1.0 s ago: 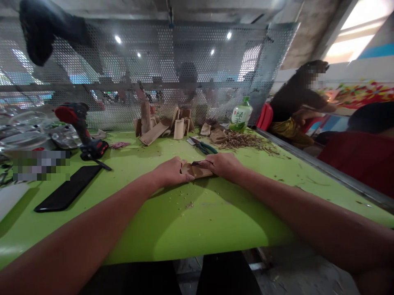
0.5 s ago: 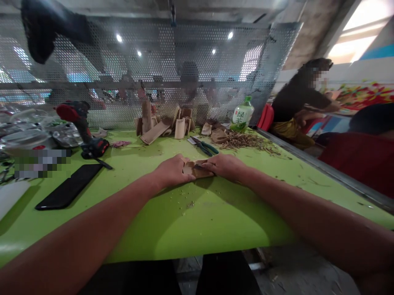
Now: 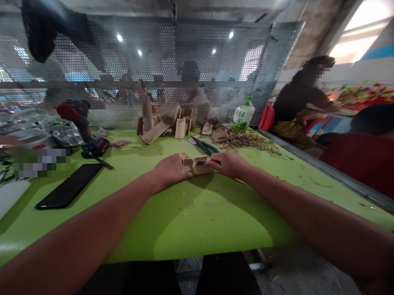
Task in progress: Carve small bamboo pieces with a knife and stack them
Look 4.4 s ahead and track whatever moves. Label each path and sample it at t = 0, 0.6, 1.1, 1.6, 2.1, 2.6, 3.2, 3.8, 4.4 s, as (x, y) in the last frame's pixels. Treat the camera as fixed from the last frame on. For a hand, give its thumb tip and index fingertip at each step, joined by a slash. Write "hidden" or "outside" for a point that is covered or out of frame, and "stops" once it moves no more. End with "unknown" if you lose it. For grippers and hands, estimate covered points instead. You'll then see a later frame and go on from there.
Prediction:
right hand: (206, 164)/(212, 166) (204, 164)/(211, 167) (203, 164)/(210, 168) (201, 166)/(207, 169) (201, 168)/(208, 173) (202, 167)/(209, 169) (202, 168)/(208, 171) (208, 171)/(217, 173) (207, 166)/(208, 165)

